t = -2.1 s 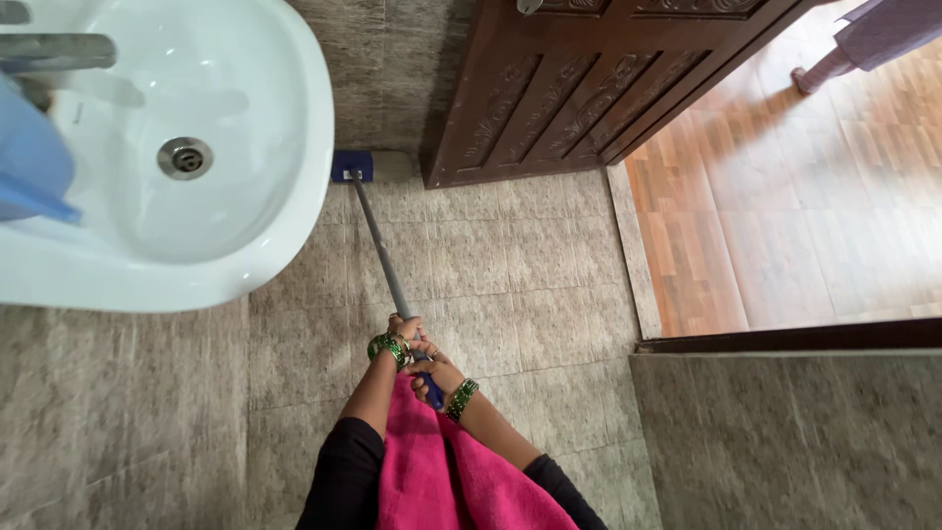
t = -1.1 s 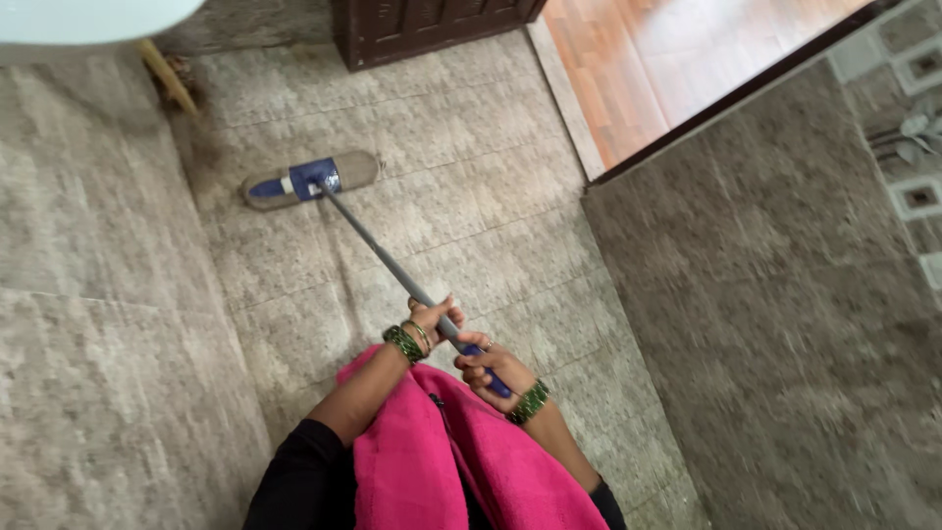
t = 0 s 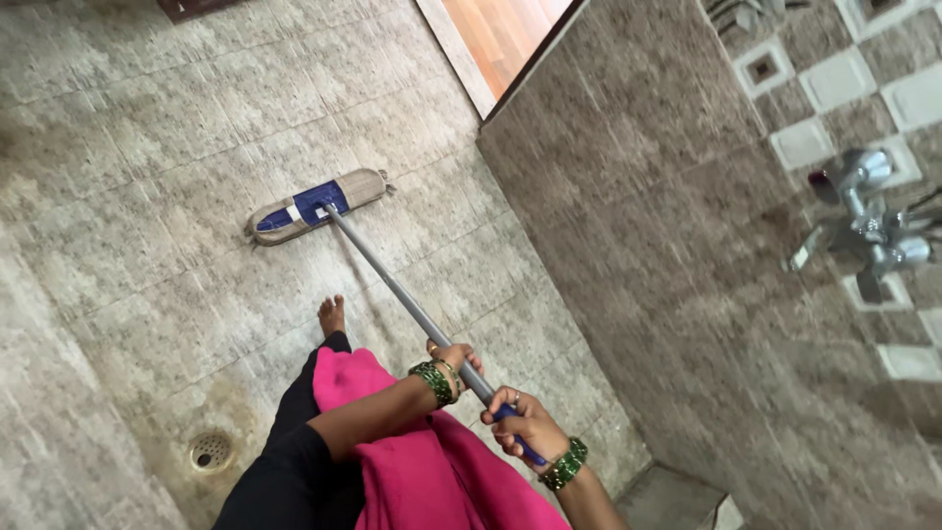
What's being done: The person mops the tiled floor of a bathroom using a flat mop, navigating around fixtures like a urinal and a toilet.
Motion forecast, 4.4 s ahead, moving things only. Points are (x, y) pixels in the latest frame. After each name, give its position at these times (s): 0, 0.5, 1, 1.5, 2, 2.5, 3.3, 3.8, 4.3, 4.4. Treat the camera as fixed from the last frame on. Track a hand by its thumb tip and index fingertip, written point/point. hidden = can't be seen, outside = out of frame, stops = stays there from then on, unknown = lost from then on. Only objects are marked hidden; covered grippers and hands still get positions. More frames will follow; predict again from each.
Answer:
flat mop with grey pole and blue head: (383, 274) (318, 194) (285, 119) (335, 160) (432, 261) (431, 224) (336, 89) (292, 97) (403, 199) (411, 212)
left hand: (469, 351)/(447, 341) (390, 262)/(373, 261) (324, 192)/(328, 197) (394, 253)/(395, 257) (520, 349)/(524, 355) (502, 309)/(507, 319) (391, 161)/(397, 168) (351, 179)/(349, 185) (485, 275)/(482, 287) (509, 295)/(506, 305)
right hand: (498, 432)/(498, 411) (388, 321)/(386, 307) (322, 241)/(320, 232) (405, 304)/(406, 287) (576, 423)/(569, 404) (554, 360)/(559, 347) (396, 176)/(396, 166) (352, 219)/(362, 204) (503, 325)/(494, 289) (548, 352)/(531, 317)

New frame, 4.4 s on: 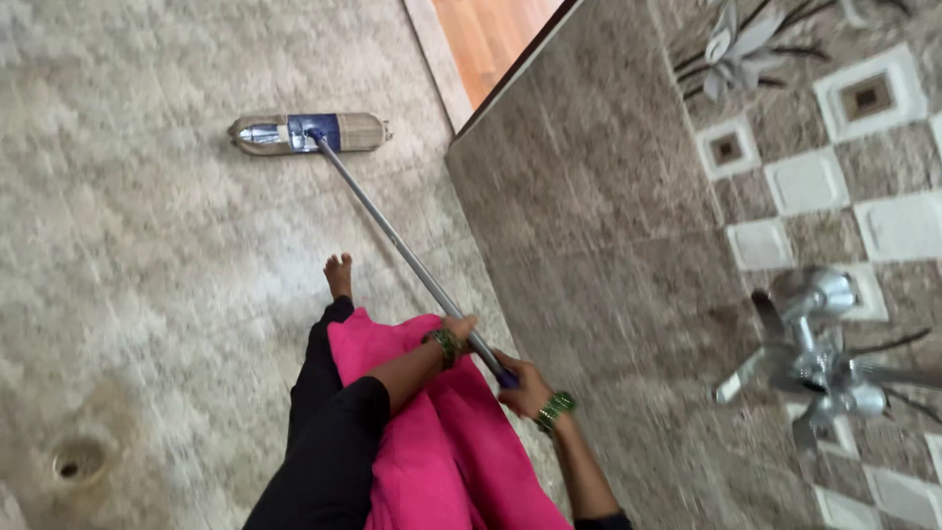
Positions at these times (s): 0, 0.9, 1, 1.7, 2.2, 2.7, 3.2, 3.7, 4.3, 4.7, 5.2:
flat mop with grey pole and blue head: (375, 215) (281, 247) (257, 231) (133, 174) (220, 249) (202, 358) (111, 248) outside (172, 276) (319, 365) (311, 297)
left hand: (476, 314)/(471, 323) (398, 313)/(392, 320) (373, 297)/(371, 307) (233, 239)/(226, 241) (344, 318)/(322, 316) (354, 408)/(326, 402) (255, 319)/(231, 311) (111, 206)/(105, 207) (296, 350)/(286, 347) (413, 448)/(412, 451) (382, 368)/(362, 361)
right hand: (503, 396)/(492, 351) (414, 392)/(413, 348) (386, 376)/(390, 334) (219, 316)/(234, 278) (353, 409)/(349, 358) (378, 520)/(359, 457) (235, 429)/(239, 367) (65, 293)/(83, 242) (279, 462)/(277, 424) outside (375, 497)/(382, 475)

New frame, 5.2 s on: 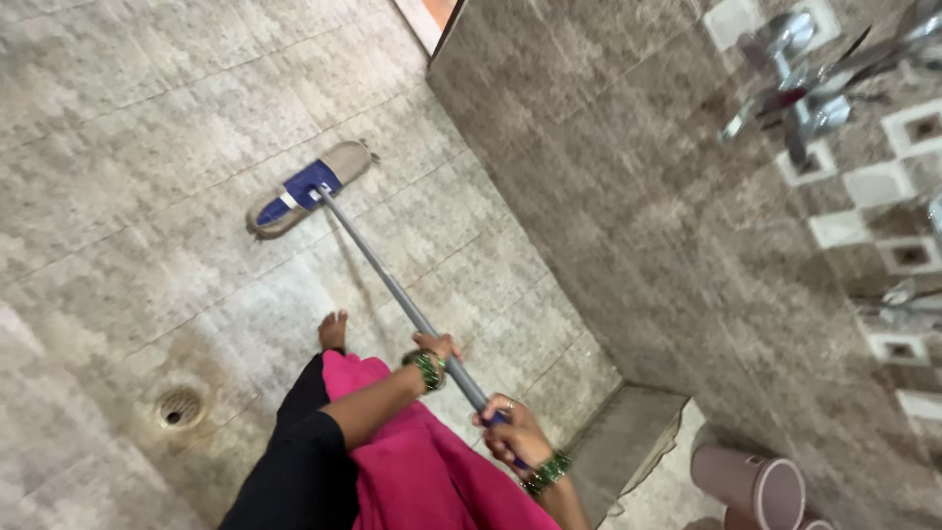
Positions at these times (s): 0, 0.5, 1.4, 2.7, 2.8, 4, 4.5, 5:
flat mop with grey pole and blue head: (383, 272) (321, 193) (458, 326) (415, 203) (417, 211) (433, 401) (285, 333) (225, 374)
left hand: (450, 334)/(429, 332) (370, 251)/(361, 259) (526, 410)/(543, 431) (466, 262)/(458, 268) (469, 270)/(460, 275) (536, 423)/(522, 430) (366, 350)/(369, 353) (316, 399)/(304, 402)
right hand: (489, 436)/(492, 416) (382, 343)/(374, 323) (619, 528)/(604, 500) (506, 355)/(506, 311) (515, 363)/(512, 320) outside/(603, 483) (414, 442)/(407, 399) (377, 494)/(355, 445)

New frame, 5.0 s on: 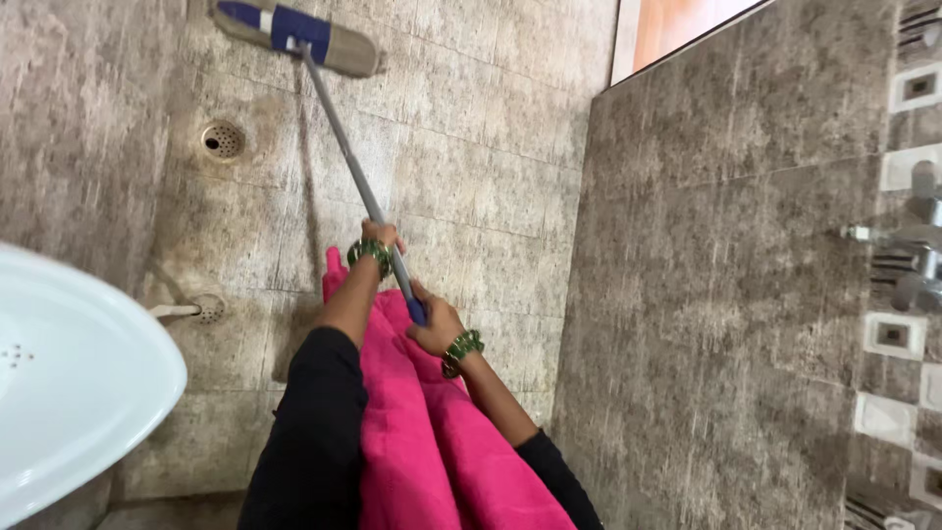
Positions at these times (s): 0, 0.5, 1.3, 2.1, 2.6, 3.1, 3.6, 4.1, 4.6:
flat mop with grey pole and blue head: (344, 146) (365, 319) (475, 347) (449, 217) (473, 347) (480, 379) (522, 315) (548, 263) (549, 276)
left hand: (389, 227)/(377, 223) (453, 386)/(449, 386) (515, 441)/(498, 423) (454, 306)/(442, 295) (513, 464)/(512, 463) (492, 527)/(488, 521) (523, 408)/(522, 414) (539, 339)/(533, 339) (536, 371)/(529, 376)
right hand: (413, 329)/(415, 279) (507, 520)/(491, 464) outside (433, 397)/(453, 359) outside outside outside/(536, 521) (530, 466)/(528, 441) (514, 486)/(523, 464)

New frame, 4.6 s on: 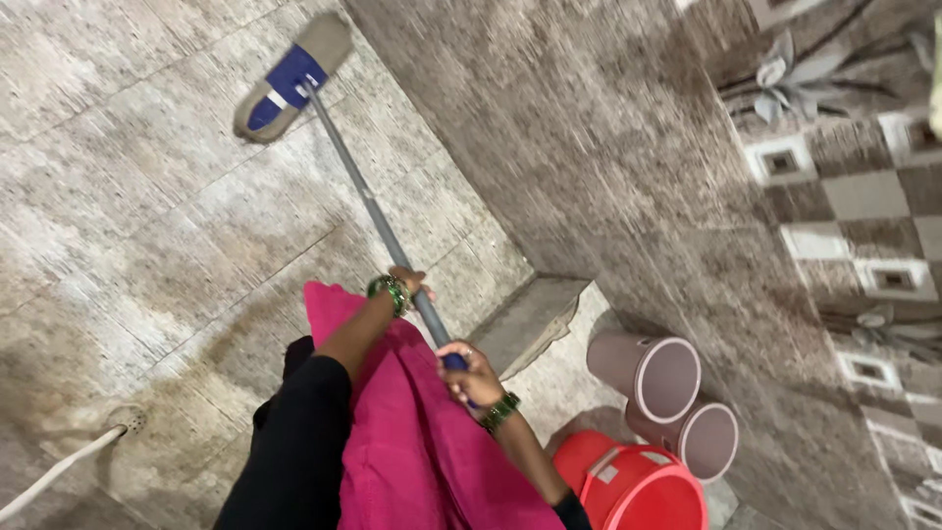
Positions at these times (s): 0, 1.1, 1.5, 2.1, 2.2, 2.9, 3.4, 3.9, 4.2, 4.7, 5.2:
flat mop with grey pole and blue head: (361, 183) (332, 353) (280, 297) (202, 222) (204, 231) (323, 369) (371, 338) (329, 309) (245, 243) (285, 260) (379, 340)
left hand: (424, 272)/(423, 281) (442, 418)/(444, 422) (384, 341)/(388, 341) (294, 267)/(287, 273) (299, 277)/(292, 285) (463, 396)/(468, 399) (478, 401)/(476, 399) (431, 360)/(430, 362) (329, 292)/(329, 293) (376, 330)/(380, 333) (474, 442)/(476, 444)
right hand: (441, 377)/(438, 355) outside/(492, 490) (439, 453)/(436, 404) (340, 380)/(330, 319) (350, 391)/(336, 331) (542, 523)/(512, 492) (552, 529)/(539, 485) (476, 495)/(465, 434) (359, 404)/(359, 348) (398, 413)/(398, 378) outside

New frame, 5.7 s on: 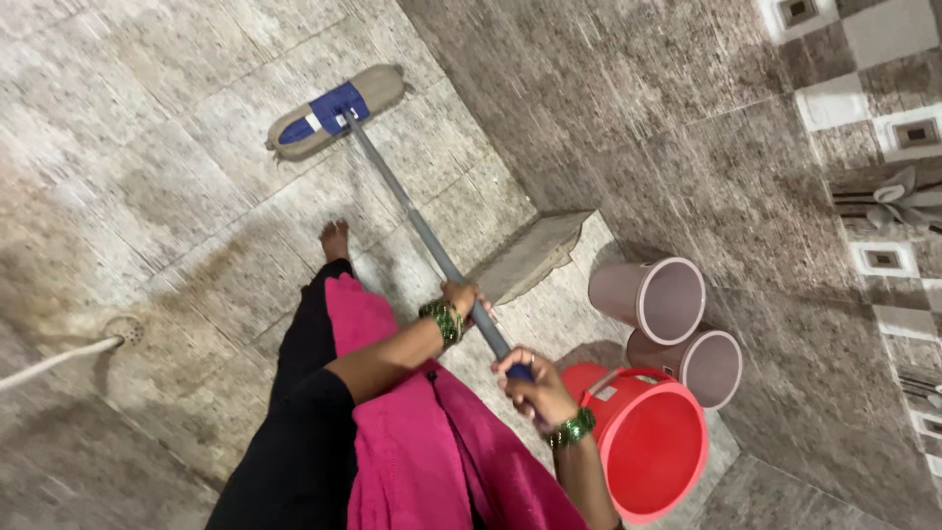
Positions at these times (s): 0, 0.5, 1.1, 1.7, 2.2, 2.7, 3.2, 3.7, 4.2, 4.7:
flat mop with grey pole and blue head: (406, 203) (421, 135) (437, 108) (497, 187) (498, 137) (483, 145) (477, 143) (451, 45) outside outside
left hand: (476, 278)/(477, 285) (481, 198)/(482, 203) (499, 175)/(494, 181) (671, 339)/(689, 307) (749, 473)/(770, 458) (734, 472)/(761, 456) (742, 508)/(765, 501) (788, 501)/(797, 496) (757, 446)/(774, 440) (661, 332)/(665, 301)
right hand: (503, 383)/(504, 368) (529, 279)/(524, 262) (562, 247)/(551, 223) (576, 282)/(567, 250) (555, 225)/(553, 189) (583, 248)/(575, 205) (578, 248)/(573, 205) (526, 169)/(528, 117) (497, 61)/(494, 21) (429, 51)/(440, 60)

